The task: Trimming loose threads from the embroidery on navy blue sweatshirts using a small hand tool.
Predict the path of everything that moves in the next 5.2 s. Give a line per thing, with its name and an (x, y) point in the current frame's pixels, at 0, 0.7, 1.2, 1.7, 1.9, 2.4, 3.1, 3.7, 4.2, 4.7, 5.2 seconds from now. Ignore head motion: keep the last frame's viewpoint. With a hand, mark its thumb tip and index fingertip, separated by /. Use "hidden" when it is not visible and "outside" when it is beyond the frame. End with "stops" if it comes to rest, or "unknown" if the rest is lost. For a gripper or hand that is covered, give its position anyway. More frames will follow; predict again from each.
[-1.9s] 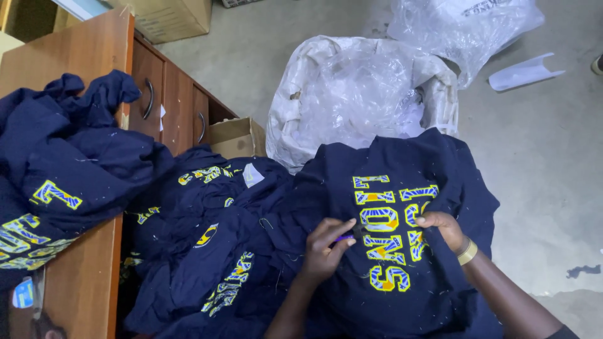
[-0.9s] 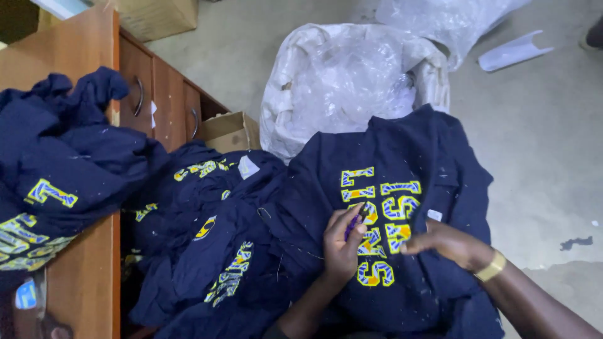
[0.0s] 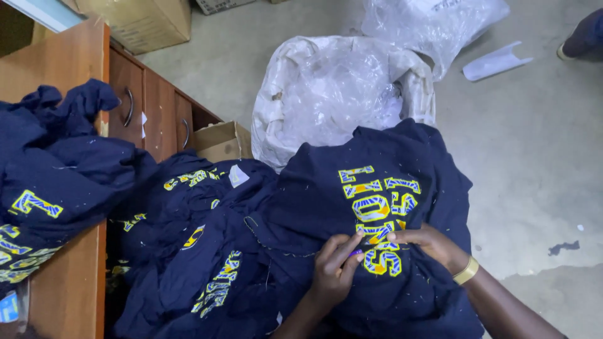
purple thread snips: (358, 252) (367, 256) (364, 252) (362, 247) (364, 244) (366, 236) (364, 235) (340, 266) (320, 257) (318, 249) (340, 265)
left hand: (359, 253)/(360, 233) (365, 256)/(372, 241) (361, 251)/(369, 238) (360, 248)/(361, 231) (359, 246)/(361, 229) (355, 242)/(361, 230) (351, 240)/(358, 228) (353, 262)/(357, 241) (340, 252)/(319, 222) (326, 247)/(314, 216) (343, 269)/(333, 245)
right hand: (386, 236)/(370, 225) (394, 234)/(382, 220) (397, 233)/(384, 222) (397, 237)/(385, 225) (390, 229)/(381, 216) (395, 233)/(384, 222) (397, 223)/(383, 215) (401, 253)/(379, 245) (380, 226)/(371, 210) (382, 253)/(369, 236) (385, 252)/(371, 240)

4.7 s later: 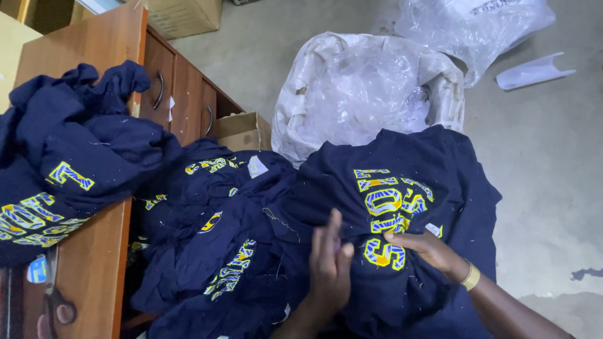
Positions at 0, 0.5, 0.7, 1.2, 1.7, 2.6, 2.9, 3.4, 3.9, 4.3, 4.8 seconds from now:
purple thread snips: (337, 247) (358, 264) (365, 267) (362, 263) (362, 263) (364, 262) (363, 261) (362, 262) (360, 263) (358, 263) (366, 265)
left hand: (345, 245)/(335, 214) (360, 269)/(352, 244) (365, 275)/(356, 250) (364, 271)/(356, 246) (365, 271)/(357, 247) (365, 270)/(359, 247) (364, 269)/(360, 245) (363, 270)/(359, 245) (360, 270)/(359, 246) (356, 270)/(356, 247) (364, 271)/(369, 249)
right hand: (398, 257)/(386, 238) (401, 256)/(388, 243) (402, 251)/(387, 240) (404, 252)/(390, 241) (404, 255)/(391, 244) (404, 256)/(391, 245) (401, 255)/(389, 244) (398, 251)/(387, 239) (393, 248)/(381, 234) (400, 257)/(389, 243) (393, 237)/(380, 220)

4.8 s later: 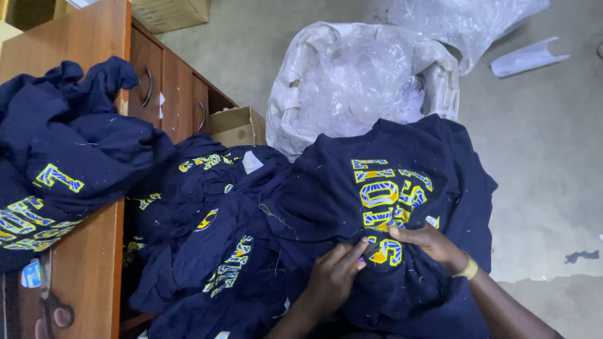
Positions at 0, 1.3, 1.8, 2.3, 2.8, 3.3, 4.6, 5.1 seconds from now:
navy shirt with ISK LIONS embroidery: (396, 196) (394, 194) (379, 207) (360, 223) outside outside hidden hidden
navy shirt with ISK LIONS embroidery and crest: (213, 247) (213, 247) (213, 247) (175, 272) (241, 228) (301, 225) (380, 240) (392, 235)
purple thread snips: (363, 257) (360, 262) (330, 275) (140, 274) (160, 245) (219, 163) (354, 304) (332, 276)
left hand: (362, 263)/(366, 241) (360, 265)/(364, 252) (349, 303)/(350, 262) (136, 258)/(136, 259) (172, 215)/(167, 212) (227, 180)/(229, 157) (365, 306)/(371, 304) (343, 260)/(340, 237)
right hand: (390, 228)/(376, 212) (408, 242)/(395, 225) unknown

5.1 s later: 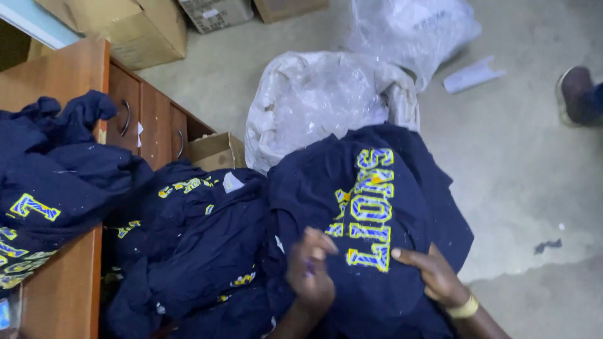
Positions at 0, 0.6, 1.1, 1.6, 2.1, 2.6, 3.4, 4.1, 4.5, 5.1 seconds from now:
purple thread snips: (310, 267) (347, 267) (357, 267) (351, 269) (344, 255) (343, 253) (346, 251) (341, 248) (341, 247) (333, 244)
left hand: (319, 252)/(315, 231) (360, 269)/(346, 243) (363, 268)/(355, 252) (359, 274)/(355, 257) (350, 265)/(353, 249) (352, 263)/(357, 248) (356, 258)/(359, 248) (348, 249)/(358, 241) (349, 250)/(356, 243) (349, 249)/(353, 239)
right hand: (390, 256)/(382, 240) (400, 263)/(389, 251) (398, 270)/(390, 255) (392, 269)/(389, 250) (399, 267)/(392, 250) (400, 269)/(393, 253) (406, 266)/(392, 254) (394, 267)/(386, 253) (391, 274)/(386, 254) (388, 276)/(387, 254)

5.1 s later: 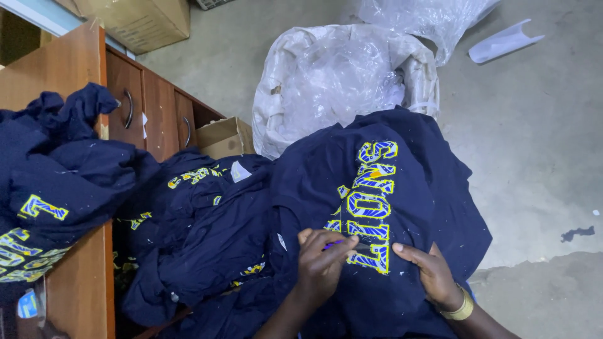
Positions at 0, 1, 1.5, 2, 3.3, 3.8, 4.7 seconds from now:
purple thread snips: (337, 245) (344, 249) (362, 258) (363, 265) (367, 255) (369, 251) (358, 238)
left hand: (355, 249)/(358, 240) (356, 256)/(358, 245) (375, 270)/(380, 254) (376, 276)/(380, 262) (374, 252)/(373, 238) stops
right hand: (399, 269)/(398, 246) (396, 259)/(391, 238) (400, 250)/(403, 215) (401, 248)/(393, 216) (399, 252)/(403, 221) (399, 254)/(395, 222) (396, 254)/(392, 221)

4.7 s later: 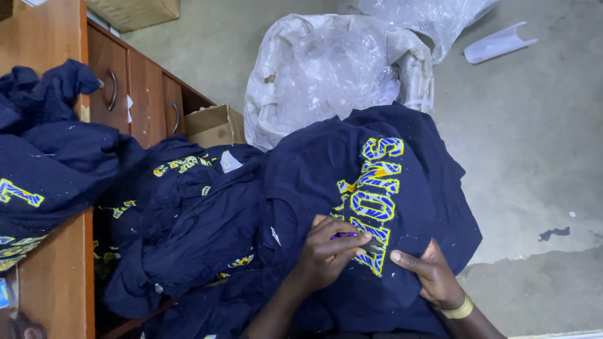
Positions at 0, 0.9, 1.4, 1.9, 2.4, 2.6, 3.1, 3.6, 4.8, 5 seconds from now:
purple thread snips: (351, 235) (354, 241) (355, 235) (353, 235) (345, 242) (339, 229) (346, 233) (345, 232) (340, 234) (328, 234)
left hand: (363, 249)/(369, 238) (369, 253)/(374, 241) (366, 245)/(371, 234) (367, 243)/(373, 234) (359, 252)/(363, 238) (354, 237)/(354, 224) (356, 238)/(364, 232) (360, 239)/(364, 230) (352, 238)/(355, 231) (348, 239)/(347, 228)
right hand: (389, 252)/(385, 219) (401, 256)/(400, 221) (389, 227)/(377, 207) (390, 227)/(384, 206) (404, 240)/(396, 228) (398, 237)/(389, 226) (408, 248)/(398, 236) (401, 238)/(396, 216) (408, 254)/(396, 236) (399, 246)/(391, 234)

